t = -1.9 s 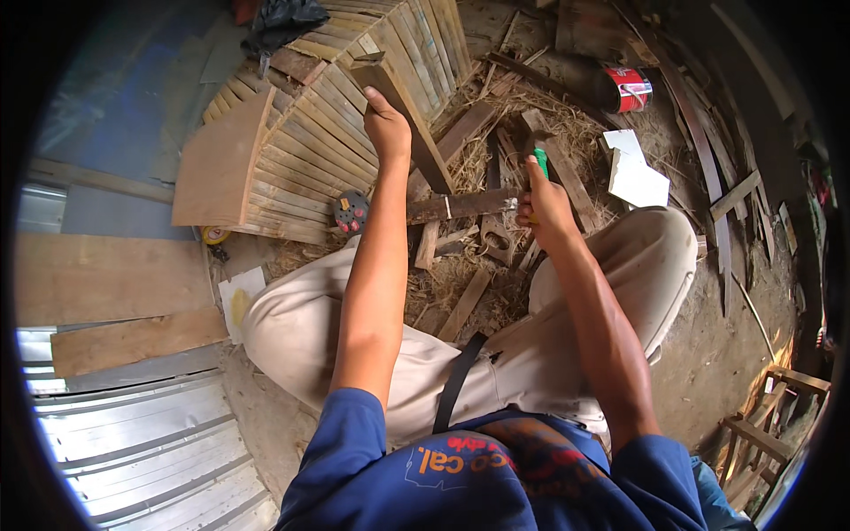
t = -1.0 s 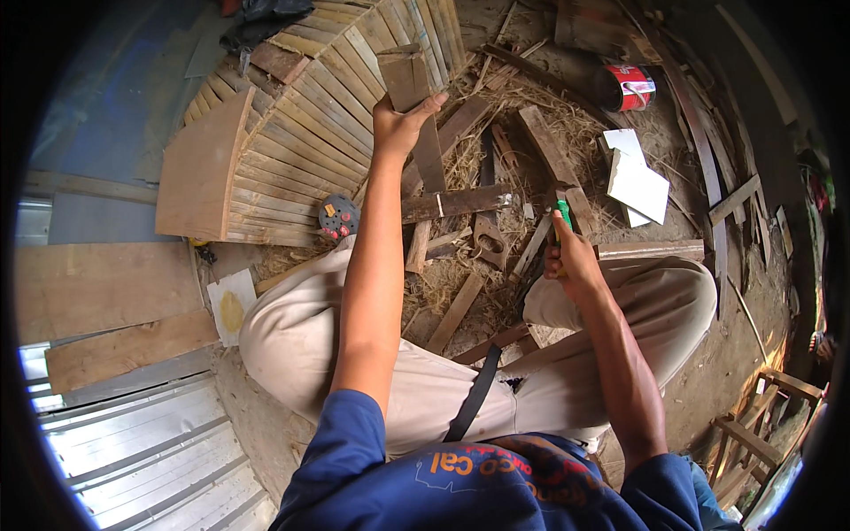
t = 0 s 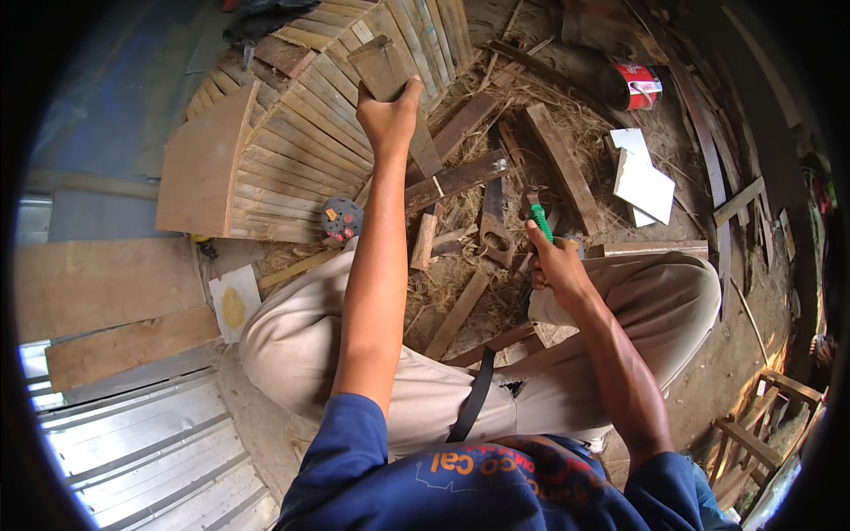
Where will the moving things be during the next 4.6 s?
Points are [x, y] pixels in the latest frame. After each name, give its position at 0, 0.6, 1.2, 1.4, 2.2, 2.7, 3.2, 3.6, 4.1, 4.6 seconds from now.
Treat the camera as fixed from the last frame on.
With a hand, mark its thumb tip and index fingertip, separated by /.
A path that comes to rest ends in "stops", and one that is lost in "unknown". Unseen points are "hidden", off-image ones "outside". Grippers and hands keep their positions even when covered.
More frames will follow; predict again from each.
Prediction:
green-handled claw hammer: [541, 222] [532, 218] [550, 219] [531, 209] [540, 210] [553, 217] [578, 211] [570, 219] stops
light brown plank with white-streaked edge: [405, 113] [428, 132] [436, 137] [453, 159] [456, 180] [429, 159] [367, 99] [422, 201] [452, 241] [458, 271]
dark brown plank with white marks: [436, 187] [437, 204] [446, 206] [451, 212] [449, 236] [451, 225] [446, 159] [486, 194] [487, 238] [473, 239]
left hand: [415, 77]/[392, 73] [458, 123]/[437, 125] [465, 149]/[444, 147] [485, 167]/[465, 153] [488, 198]/[476, 175] [445, 160]/[433, 145] [277, 111]/[338, 70] [386, 184]/[422, 177] [392, 228]/[453, 224] [410, 255]/[466, 262]
right hand: [530, 222]/[534, 254] [518, 219]/[530, 251] [544, 218]/[538, 249] [527, 211]/[521, 243] [538, 203]/[531, 237] [551, 215]/[543, 245] [572, 213]/[561, 244] [570, 222]/[561, 253] stops

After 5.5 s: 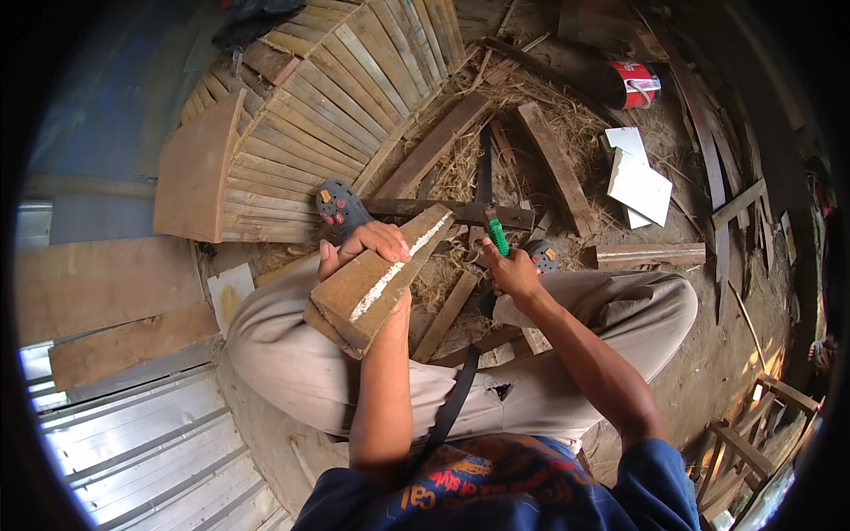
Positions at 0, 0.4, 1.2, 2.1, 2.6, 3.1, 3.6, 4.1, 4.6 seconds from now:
green-handled claw hammer: [498, 236] [502, 179] [483, 238] [662, 39] outside [513, 64] [493, 128] [535, 215] [478, 179]
light brown plank with white-streaked edge: [385, 272] [419, 286] [379, 241] [375, 196] [343, 158] [345, 149] [336, 156] [350, 170] [340, 151]
dark brown plank with white marks: [449, 212] [432, 209] [456, 221] [452, 206] [441, 183] [433, 179] [425, 183] [436, 188] [412, 182]
left hand: [323, 245]/[391, 261] [358, 268]/[424, 281] [320, 238]/[379, 232] [303, 208]/[344, 184] [255, 176]/[271, 135] [258, 167]/[277, 128] [242, 170]/[257, 130] [258, 180]/[271, 146] [237, 129]/[240, 106]
right hand: [483, 242]/[496, 268] [486, 201]/[494, 220] [473, 233]/[476, 239] [543, 99]/[538, 123] [533, 60]/[538, 88] [501, 109]/[504, 120] [482, 151]/[487, 156] [514, 221]/[522, 240] [469, 192]/[487, 195]

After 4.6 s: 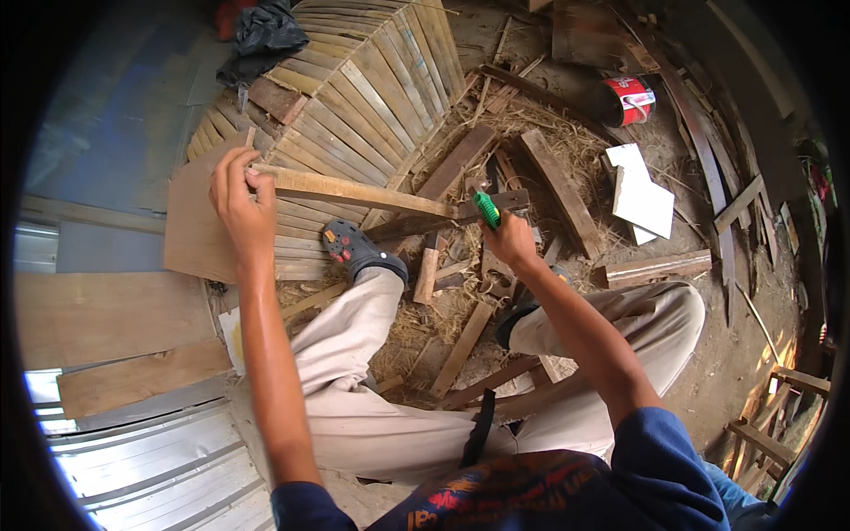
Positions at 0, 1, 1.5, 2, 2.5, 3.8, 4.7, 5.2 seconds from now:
green-handled claw hammer: [487, 210] [474, 206] [473, 210] [478, 212] [477, 212] [470, 197] stops
light brown plank with white-streaked edge: [356, 192] [362, 243] [374, 253] [393, 277] [378, 271] [373, 241] [388, 266] [388, 265]
left hand: [252, 172]/[254, 148] [253, 260]/[259, 251] [286, 266]/[286, 255] [315, 315]/[308, 296] [298, 318]/[298, 282] [284, 268]/[295, 256] [309, 303]/[318, 284] [318, 304]/[324, 285]
right hand: [480, 224]/[498, 225] [482, 217]/[486, 205] [483, 221]/[487, 209] [486, 220]/[490, 212] [484, 220]/[489, 210] [482, 206]/[483, 196] stops

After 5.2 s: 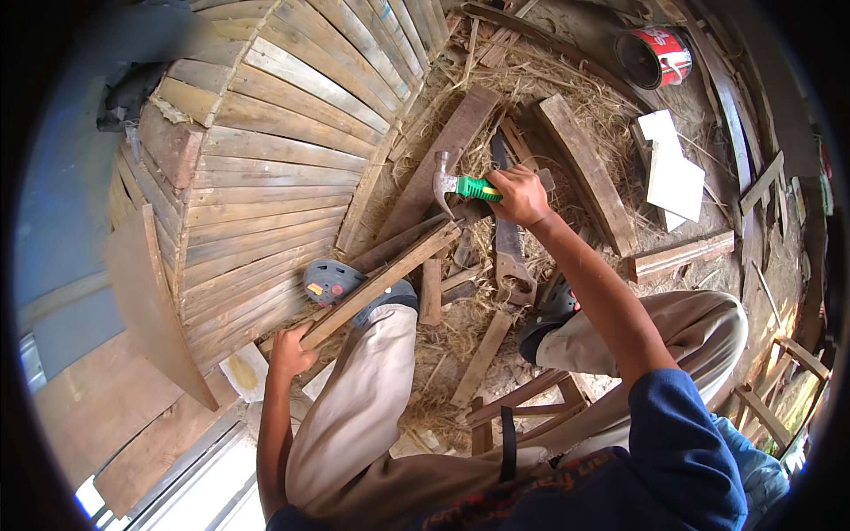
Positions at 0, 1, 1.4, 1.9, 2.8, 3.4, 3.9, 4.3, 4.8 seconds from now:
green-handled claw hammer: [475, 189] [477, 193] [470, 187] [462, 186] [468, 178] [549, 205] [561, 274] hidden [604, 259]
light brown plank with white-streaked edge: [381, 281] [377, 281] [374, 278] [388, 323] [372, 332] [389, 303] [279, 528] outside [343, 315]
dark brown plank with white marks: [412, 239] [412, 239] [412, 239] [412, 239] [412, 239] [428, 239] [401, 303] [447, 381] [447, 381]
left hand: [311, 350]/[312, 323] [314, 337]/[296, 323] [323, 341]/[297, 325] [315, 494]/[285, 396] [185, 517]/[158, 334] [280, 292]/[309, 237] unknown
right hand: [492, 195]/[489, 182] [490, 201]/[489, 187] [487, 195]/[489, 184] [480, 193]/[479, 182] [480, 188]/[486, 175] [528, 222]/[543, 230] [558, 279]/[572, 273] unknown

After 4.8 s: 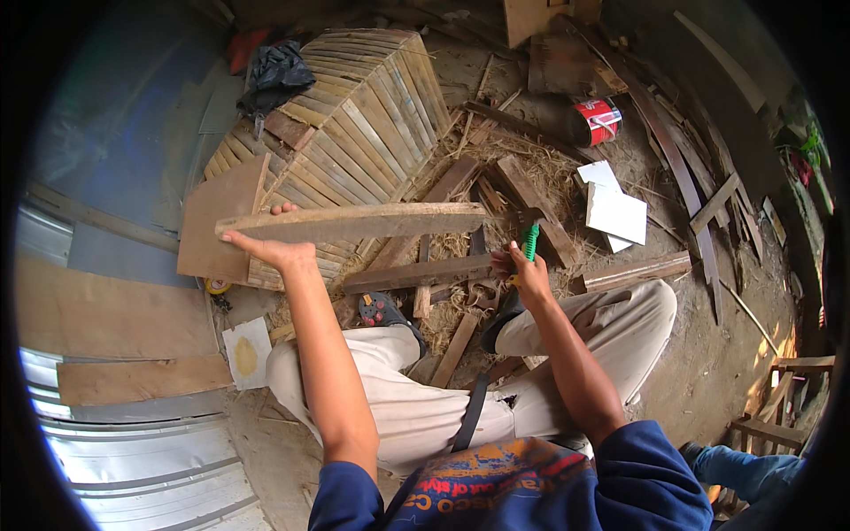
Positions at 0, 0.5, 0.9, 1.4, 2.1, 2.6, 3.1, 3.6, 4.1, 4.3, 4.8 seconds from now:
green-handled claw hammer: [530, 242] [569, 244] [562, 242] [519, 209] [473, 186] [489, 157] [487, 187] [485, 177] [463, 173] [479, 211] [517, 199]
light brown plank with white-streaked edge: [356, 222] [441, 255] [467, 256] [458, 234] [435, 209] [456, 200] [464, 205] [458, 203] [461, 213] [467, 219] [469, 211]
left hand: [220, 238]/[250, 207] [322, 278]/[349, 256] [415, 253]/[419, 254] [438, 233]/[446, 232] [442, 219]/[422, 199] [460, 209]/[443, 193] [465, 216]/[449, 198] [460, 216]/[444, 197] [466, 223]/[454, 205] [476, 228]/[460, 209] [469, 222]/[456, 203]
right hand: [513, 241]/[504, 251] [541, 234]/[537, 218] [531, 240]/[530, 219] [485, 216]/[481, 217] [451, 204]/[463, 212] [476, 176]/[489, 185] [485, 188]/[499, 211] [487, 184]/[496, 207] [468, 186]/[482, 212] [479, 210]/[484, 235] [516, 203]/[503, 215]

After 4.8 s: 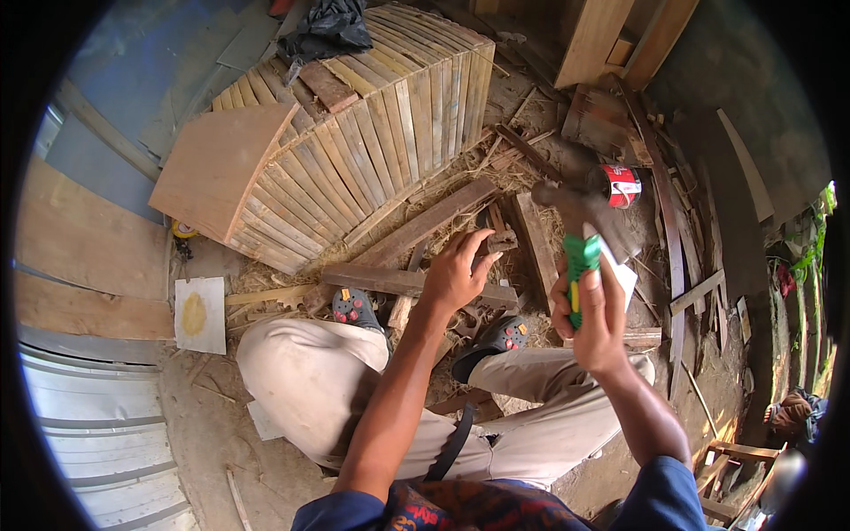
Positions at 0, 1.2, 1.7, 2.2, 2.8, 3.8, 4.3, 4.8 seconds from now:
green-handled claw hammer: [582, 259] [537, 244] [572, 230] [546, 264] [580, 242] [528, 268] [536, 260] [512, 310]
light brown plank with white-streaked edge: [499, 243] [488, 237] [495, 238] [488, 235] [473, 230] [477, 227] [468, 228] [417, 232]
left hand: [496, 253]/[488, 229] [482, 247]/[474, 223] [489, 251]/[480, 225] [482, 248]/[474, 224] [477, 240]/[466, 217] [474, 241]/[464, 219] [462, 236]/[455, 214] [382, 193]/[391, 179]
right hand: [587, 265]/[556, 266] [552, 240]/[536, 261] [572, 247]/[553, 252] [547, 267]/[535, 269] [574, 256]/[551, 257] [521, 282]/[530, 275] [531, 263]/[522, 267] [498, 311]/[499, 319]

